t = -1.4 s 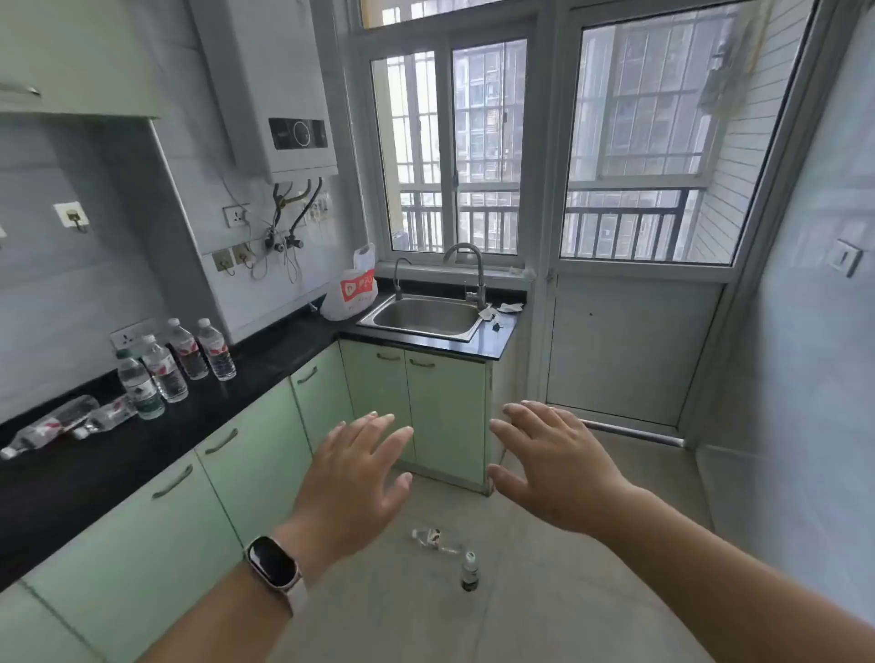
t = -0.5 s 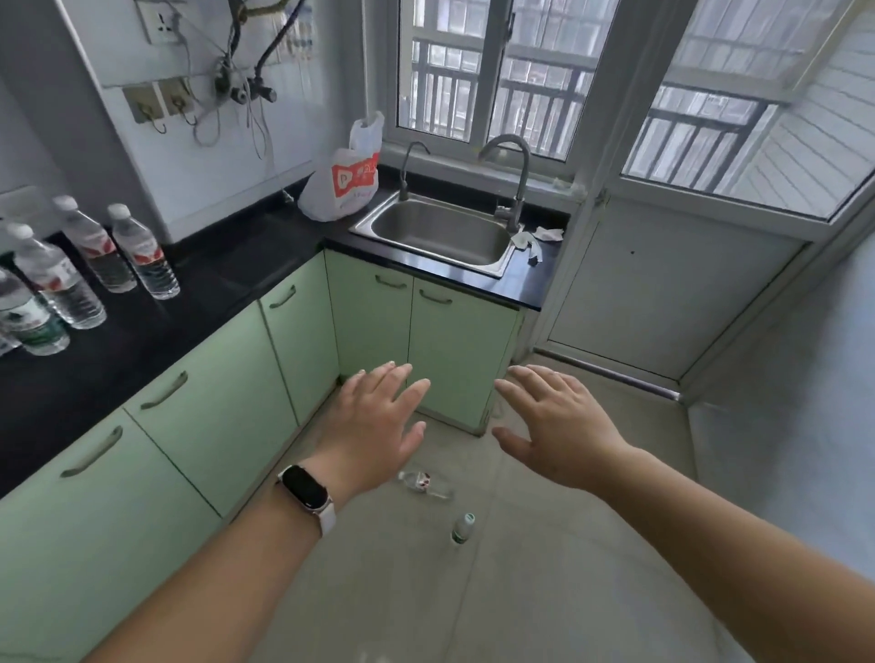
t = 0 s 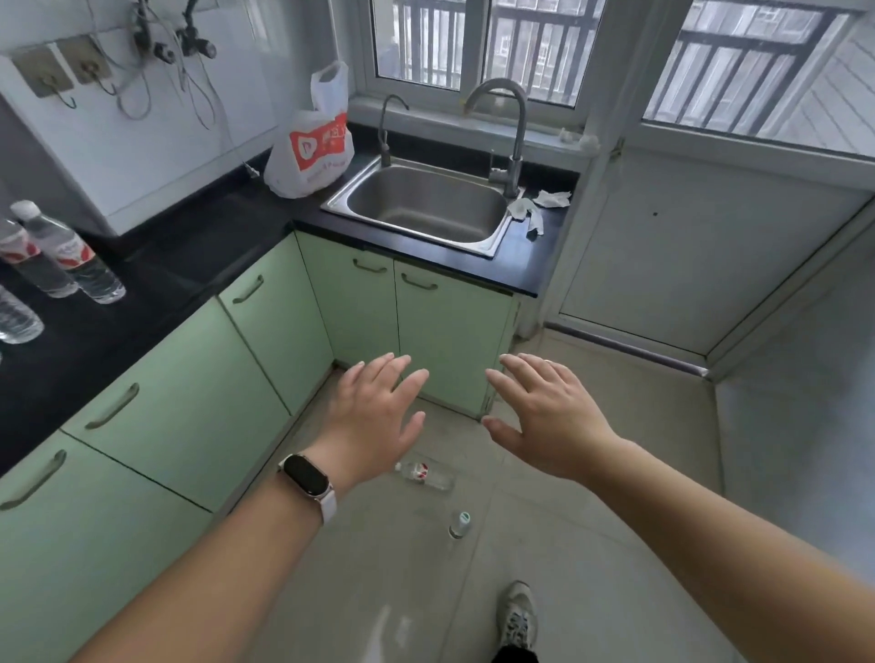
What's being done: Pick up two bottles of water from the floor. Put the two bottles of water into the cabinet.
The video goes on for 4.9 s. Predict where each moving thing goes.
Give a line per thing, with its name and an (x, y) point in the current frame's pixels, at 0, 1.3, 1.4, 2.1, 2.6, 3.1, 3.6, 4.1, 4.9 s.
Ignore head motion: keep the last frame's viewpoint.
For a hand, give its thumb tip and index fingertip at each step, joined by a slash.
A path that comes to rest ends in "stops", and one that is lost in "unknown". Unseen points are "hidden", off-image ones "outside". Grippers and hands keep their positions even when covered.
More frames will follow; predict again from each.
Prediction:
clear water bottle with red-and-white label and white cap: (425, 473) (425, 473) (425, 473) (431, 477) (432, 478) (452, 464) (470, 462) (456, 453) (330, 319)
water bottle with dark green label and white-green cap: (461, 524) (461, 524) (461, 524) (457, 519) (456, 510) (472, 479) (489, 475) (486, 457) (406, 318)
left hand: (416, 417)/(413, 386) (429, 471)/(428, 458) (430, 476)/(427, 462) (422, 484)/(416, 463) (423, 489)/(415, 472) (452, 470)/(446, 454) (475, 472)/(468, 456) (466, 459)/(454, 448) (346, 319)/(332, 310)
right hand: (490, 422)/(498, 384) (467, 497)/(468, 473) (468, 510)/(466, 483) (456, 531)/(451, 508) (452, 520)/(451, 497) (466, 487)/(469, 468) (483, 484)/(486, 466) (478, 466)/(483, 448) (389, 330)/(404, 301)

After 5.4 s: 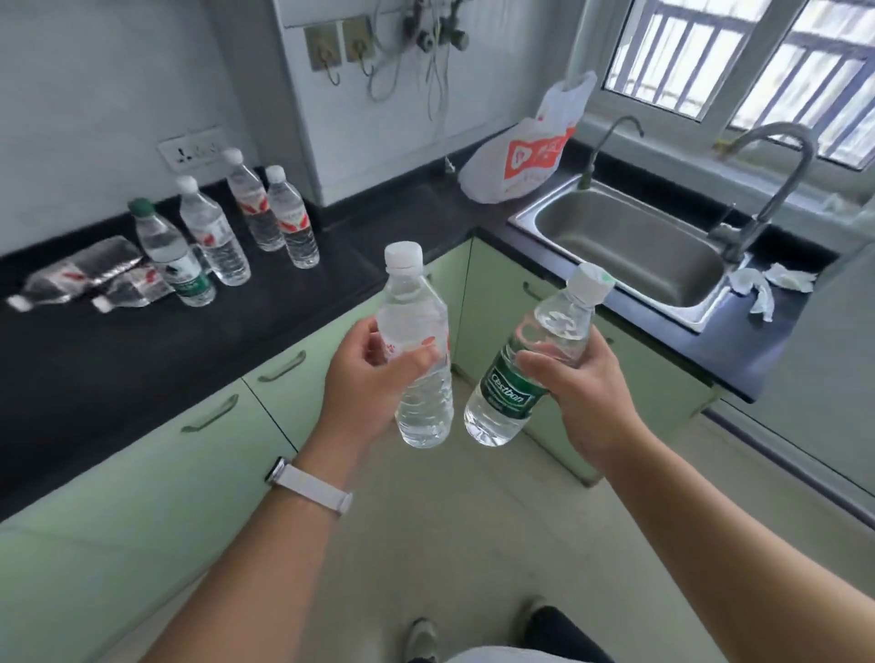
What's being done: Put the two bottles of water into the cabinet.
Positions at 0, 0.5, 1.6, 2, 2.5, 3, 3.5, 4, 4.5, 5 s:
clear water bottle with red-and-white label and white cap: (416, 349) (331, 329) hidden hidden hidden hidden hidden hidden hidden hidden
water bottle with dark green label and white-green cap: (535, 358) (434, 291) outside hidden hidden hidden hidden hidden hidden hidden
left hand: (439, 349)/(415, 323) (350, 324)/(318, 312) unknown
right hand: (520, 366)/(531, 329) (416, 305)/(422, 279) outside unknown

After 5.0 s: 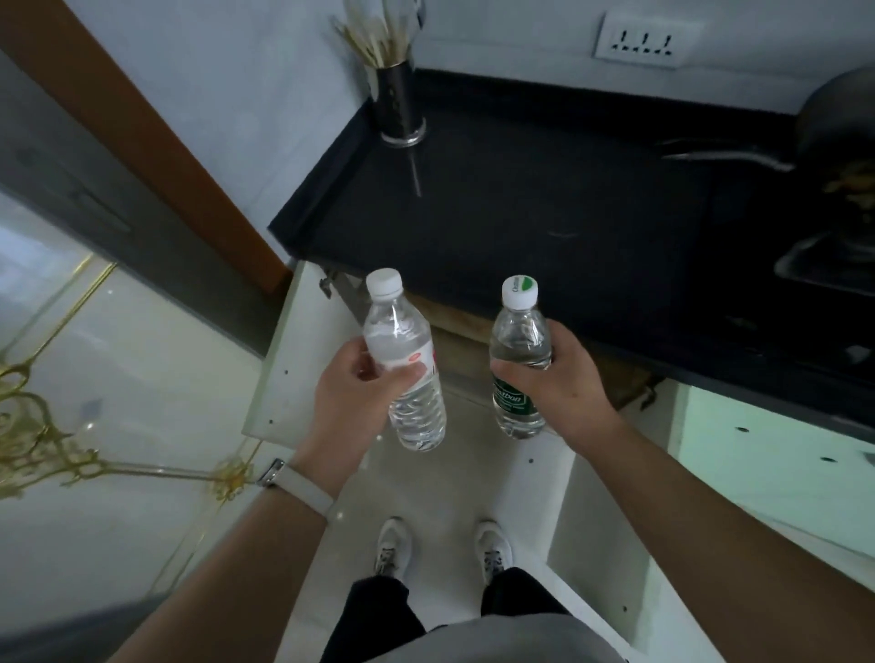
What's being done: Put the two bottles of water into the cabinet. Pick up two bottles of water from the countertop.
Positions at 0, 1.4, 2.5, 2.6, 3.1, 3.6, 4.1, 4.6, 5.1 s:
clear water bottle with red-and-white label and white cap: (405, 362) (486, 362) (500, 295) (497, 290) (497, 285) (491, 298) hidden hidden hidden
water bottle with dark green label and white-green cap: (520, 360) (542, 382) (542, 310) (537, 305) (532, 300) (532, 306) hidden hidden hidden
left hand: (420, 367)/(398, 343) (493, 367)/(489, 354) (513, 290)/(506, 269) (511, 285)/(503, 267) (508, 282)/(498, 258) (493, 324)/(493, 299) (463, 355)/(466, 335) (437, 367)/(456, 338) (683, 497)/(718, 450)
right hand: (493, 364)/(512, 329) (534, 377)/(549, 370) (537, 293)/(558, 284) (532, 288)/(553, 281) (521, 286)/(551, 273) (528, 324)/(547, 305) (494, 370)/(513, 355) (473, 393)/(511, 365) (782, 609)/(819, 570)

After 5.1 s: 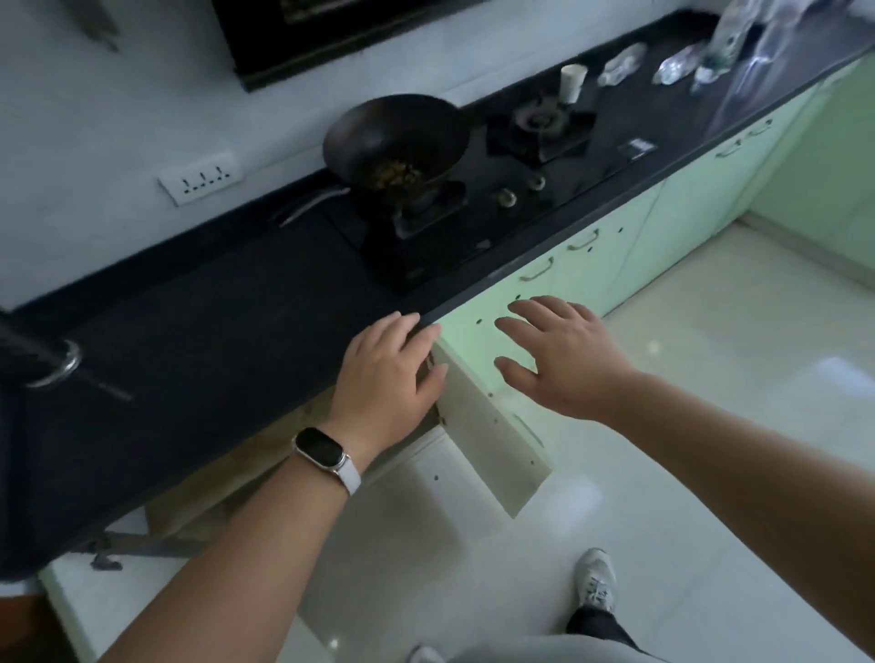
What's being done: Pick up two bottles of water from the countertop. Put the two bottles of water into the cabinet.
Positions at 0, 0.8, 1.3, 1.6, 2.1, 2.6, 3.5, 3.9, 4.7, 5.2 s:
left hand: (437, 364)/(430, 330) (837, 176)/(819, 157) (861, 90)/(848, 75) outside/(869, 26) outside outside (777, 4)/(759, 4) (744, 27)/(725, 19) (742, 30)/(721, 23) (750, 21)/(739, 9)
right hand: (500, 357)/(505, 332) outside outside outside outside outside outside (781, 2)/outside (739, 23)/(735, 17) (751, 14)/(740, 9)

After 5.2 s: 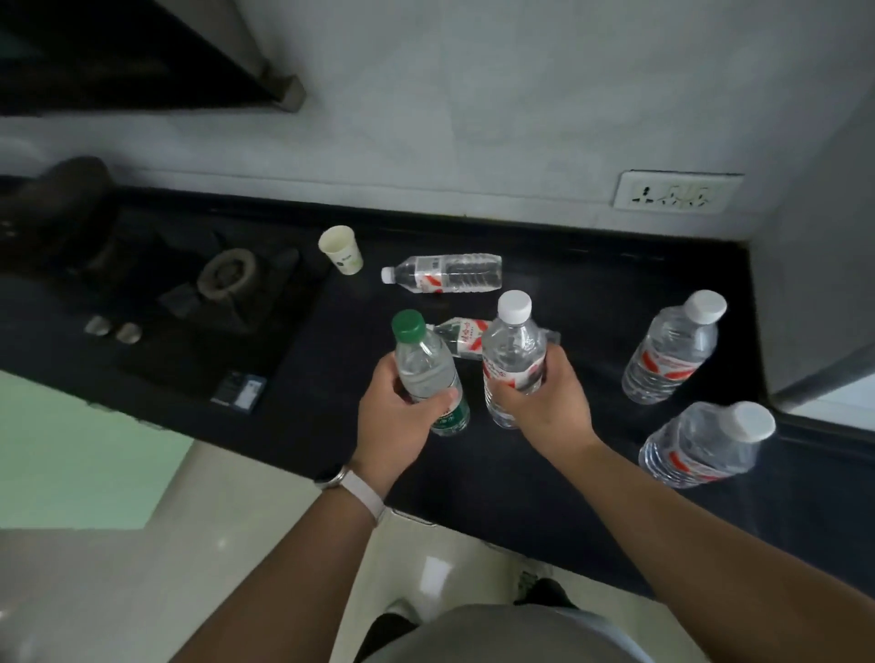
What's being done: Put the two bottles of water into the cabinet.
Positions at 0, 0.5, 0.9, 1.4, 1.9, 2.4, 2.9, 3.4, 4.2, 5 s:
water bottle with green cap and green-white label: (429, 375) (171, 505) outside outside outside outside outside outside outside outside
clear water bottle with red-and-white label and white cap: (513, 361) (247, 455) outside outside outside outside outside outside outside outside
left hand: (453, 394)/(424, 359) (203, 515)/(152, 502) outside outside outside outside outside outside outside outside
right hand: (490, 383)/(520, 355) (238, 489)/(261, 437) outside outside outside outside outside outside outside outside

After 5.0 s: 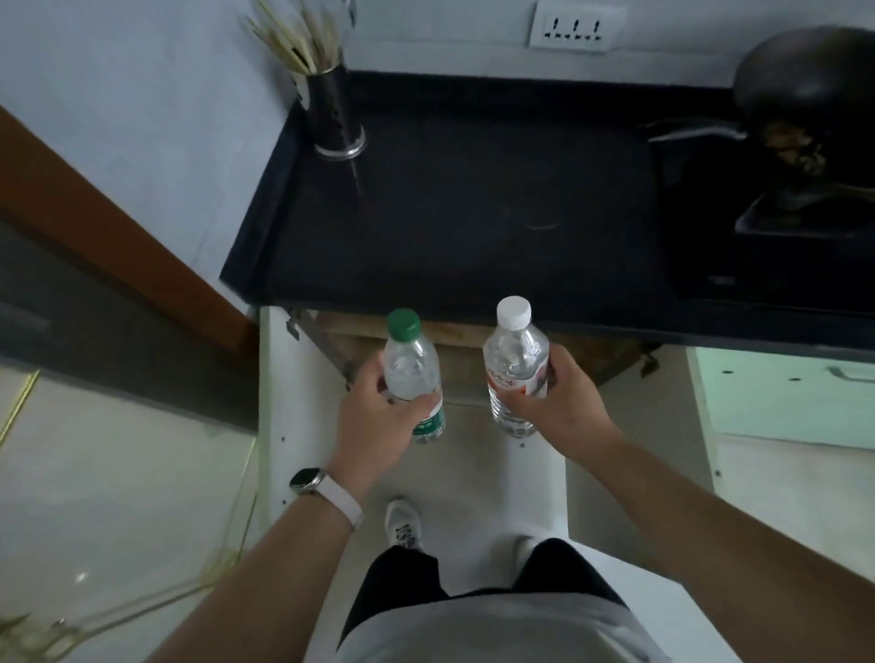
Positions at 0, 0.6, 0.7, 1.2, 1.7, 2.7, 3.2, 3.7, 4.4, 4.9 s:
water bottle with green cap and green-white label: (413, 376) (435, 371) (438, 371) (441, 367) (419, 335) (361, 285) (361, 284) (368, 292) hidden hidden
clear water bottle with red-and-white label and white cap: (517, 368) (492, 372) (493, 374) (482, 366) (467, 332) (403, 272) (402, 273) (406, 287) hidden hidden
left hand: (439, 395)/(409, 361) (454, 388)/(433, 365) (456, 386)/(435, 363) (450, 374)/(437, 356) (425, 327)/(411, 317) (375, 280)/(359, 266) (375, 282)/(359, 269) (394, 332)/(379, 306) (412, 374)/(404, 353) (438, 316)/(436, 278)
right hand: (496, 391)/(523, 364) (477, 391)/(497, 369) (478, 392)/(498, 371) (474, 376)/(484, 352) (458, 332)/(468, 311) (397, 276)/(406, 256) (398, 284)/(406, 263) (418, 333)/(418, 308) (450, 381)/(456, 363) (499, 328)/(511, 292)

